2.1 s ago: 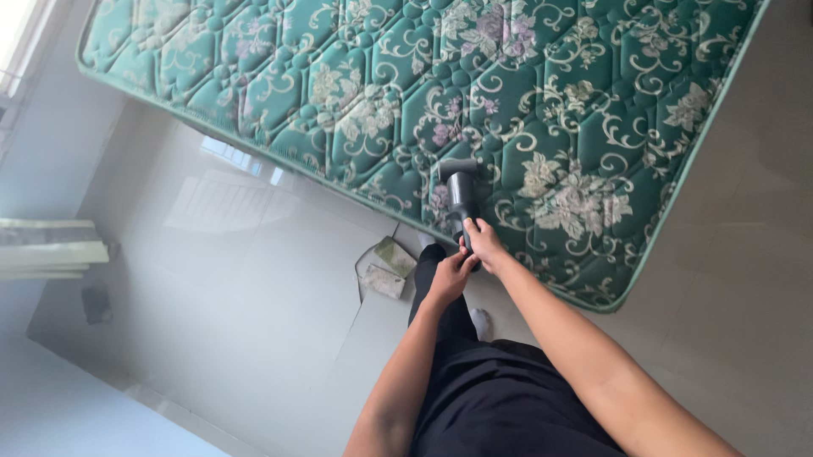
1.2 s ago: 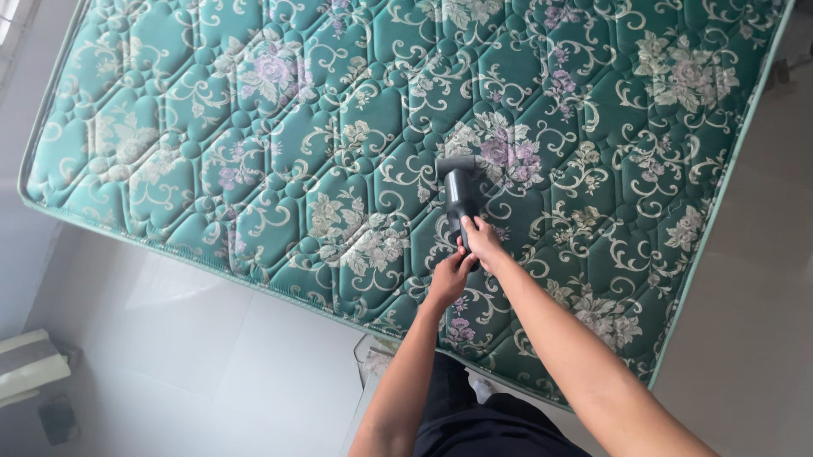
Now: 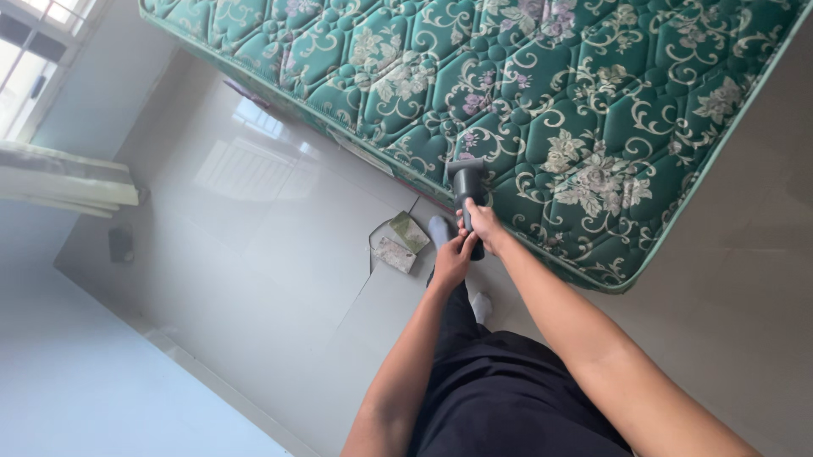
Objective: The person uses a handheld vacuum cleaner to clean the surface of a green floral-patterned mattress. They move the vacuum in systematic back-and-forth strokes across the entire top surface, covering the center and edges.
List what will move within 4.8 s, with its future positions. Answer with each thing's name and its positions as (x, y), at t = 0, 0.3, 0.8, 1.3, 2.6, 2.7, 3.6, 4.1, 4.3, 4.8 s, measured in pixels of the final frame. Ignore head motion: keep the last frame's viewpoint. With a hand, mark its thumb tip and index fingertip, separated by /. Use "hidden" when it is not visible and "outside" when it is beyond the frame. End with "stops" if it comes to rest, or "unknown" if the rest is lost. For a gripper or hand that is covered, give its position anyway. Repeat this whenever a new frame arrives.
dark gray handheld vacuum cleaner: (469, 196) (451, 166) (427, 116) (386, 89) outside outside outside outside outside outside
left hand: (474, 235)/(471, 246) (460, 203)/(462, 209) (440, 147)/(441, 162) (407, 115)/(405, 135) outside/(199, 11) outside/(196, 3) outside outside outside/(153, 4) outside
right hand: (470, 198)/(460, 214) (457, 169)/(447, 185) (435, 121)/(430, 141) (404, 93)/(401, 115) outside outside outside outside outside outside

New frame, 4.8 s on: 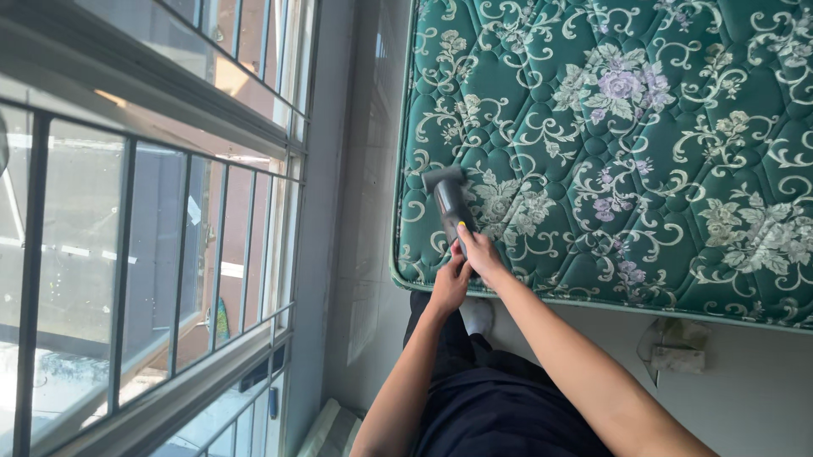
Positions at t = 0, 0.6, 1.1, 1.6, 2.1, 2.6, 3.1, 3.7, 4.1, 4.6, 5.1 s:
dark gray handheld vacuum cleaner: (453, 211) (439, 94) (460, 170) (486, 214) (468, 137) (457, 87) (485, 157) (509, 184) (476, 124) (457, 71) (488, 156)
left hand: (471, 263)/(472, 261) (417, 146)/(417, 152) (461, 202)/(464, 207) (487, 228)/(497, 247) (474, 145)/(485, 155) (462, 96)/(474, 109) (496, 165)/(503, 175) (524, 205)/(536, 202) (485, 149)/(488, 147) (471, 95)/(474, 97) (502, 177)/(511, 178)
right hand: (462, 226)/(456, 248) (441, 107)/(437, 130) (468, 180)/(463, 205) (495, 231)/(494, 243) (476, 153)/(485, 159) (464, 101)/(465, 123) (499, 171)/(500, 191) (527, 186)/(522, 212) (489, 130)/(488, 154) (473, 75)/(467, 104) (505, 162)/(504, 192)

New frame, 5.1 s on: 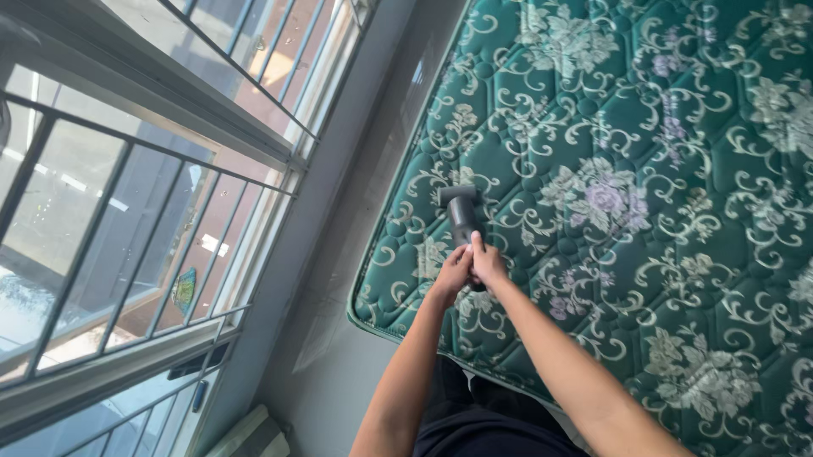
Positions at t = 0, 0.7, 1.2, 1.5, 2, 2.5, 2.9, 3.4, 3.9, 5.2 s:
dark gray handheld vacuum cleaner: (464, 223) (507, 254) (492, 143) (506, 130) (532, 216) (542, 280) (544, 255) (570, 135) (578, 120) (562, 357)
left hand: (470, 247)/(479, 249) (510, 280)/(520, 283) (494, 168)/(504, 176) (511, 151)/(524, 158) (531, 236)/(540, 242) (536, 303)/(543, 304) (541, 280)/(550, 287) (569, 158)/(573, 166) (579, 140)/(581, 153) (561, 381)/(567, 385)
right hand: (477, 234)/(470, 260) (519, 267)/(511, 284) (502, 156)/(497, 177) (522, 138)/(516, 163) (544, 225)/(532, 242) (548, 296)/(534, 307) (555, 273)/(542, 290) (578, 150)/(566, 177) (591, 129)/(572, 158) (577, 378)/(560, 394)

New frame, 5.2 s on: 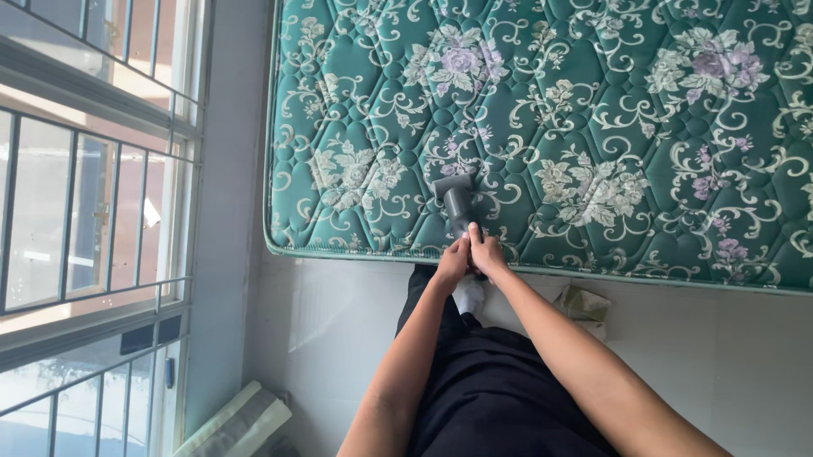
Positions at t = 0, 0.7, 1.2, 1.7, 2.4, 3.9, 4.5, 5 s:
dark gray handheld vacuum cleaner: (460, 213) (438, 131) (418, 43) outside (453, 112) (465, 109) (461, 28) (481, 129)
left hand: (465, 234)/(477, 240) (444, 152)/(455, 157) (420, 69)/(430, 74) (407, 7)/(421, 17) (455, 132)/(466, 138) (462, 134)/(473, 137) (459, 50)/(472, 61) (481, 153)/(494, 162)
right hand: (472, 223)/(469, 248) (450, 142)/(451, 169) (427, 55)/(432, 89) outside/(419, 26) (463, 121)/(464, 152) (469, 116)/(470, 148) (465, 32)/(470, 69) (487, 138)/(490, 173)

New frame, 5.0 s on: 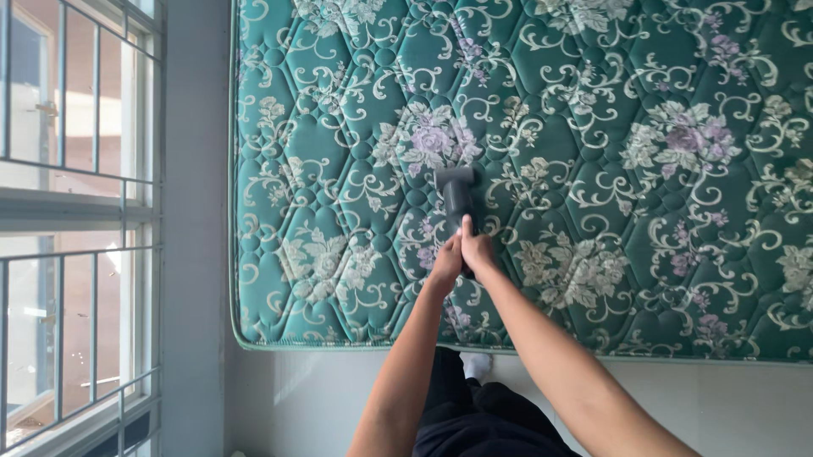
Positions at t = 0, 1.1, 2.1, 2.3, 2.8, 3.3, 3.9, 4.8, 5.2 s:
dark gray handheld vacuum cleaner: (459, 206) (503, 272) (491, 74) (485, 62) (516, 151) (545, 248) (556, 258) (544, 96) (548, 146)
left hand: (459, 233)/(474, 238) (502, 296)/(506, 289) (485, 104)/(491, 110) (480, 95)/(485, 101) (513, 180)/(521, 185) (544, 273)/(545, 271) (553, 287)/(554, 281) (547, 124)/(547, 129) (546, 177)/(549, 181)
right hand: (465, 218)/(470, 247) (509, 287)/(513, 289) (493, 86)/(491, 107) (490, 75)/(485, 99) (525, 165)/(517, 190) (559, 264)/(547, 277) (569, 271)/(553, 291) (558, 104)/(552, 132) (557, 159)/(548, 188)

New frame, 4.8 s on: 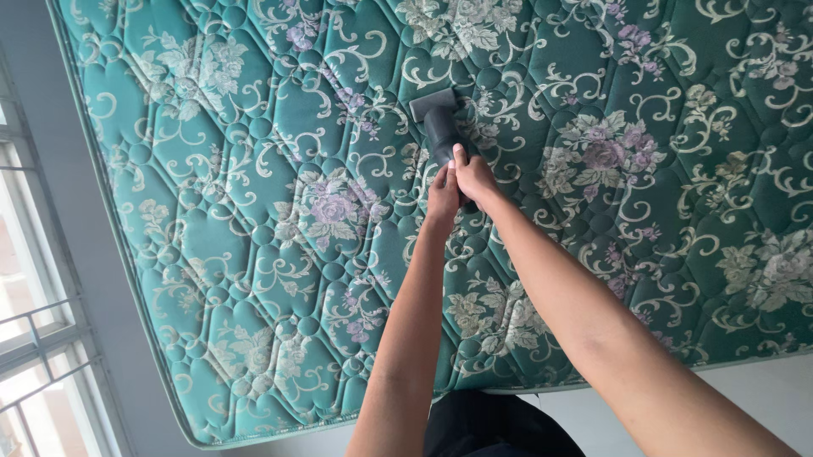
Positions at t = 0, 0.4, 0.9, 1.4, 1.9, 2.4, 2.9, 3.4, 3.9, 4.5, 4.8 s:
dark gray handheld vacuum cleaner: (443, 135) (459, 187) (488, 284) (507, 356) (502, 349) (459, 236) (442, 206) (476, 312) (473, 424) (446, 389) (421, 325)
left hand: (451, 167)/(457, 165) (462, 223)/(470, 220) (492, 316)/(494, 305) (513, 381)/(520, 375) (508, 376)/(515, 369) (466, 271)/(470, 263) (454, 239)/(463, 231) (482, 342)/(488, 332) (485, 450)/(494, 436) (457, 419)/(464, 401) (431, 350)/(442, 338)
right hand: (457, 147)/(462, 168) (468, 205)/(470, 227) (499, 300)/(499, 311) (518, 370)/(516, 393) (513, 366)/(507, 386) (467, 256)/(472, 272) (458, 219)/(458, 241) (489, 330)/(490, 343) (487, 432)/(492, 453) (458, 415)/(463, 412) (430, 339)/(436, 350)

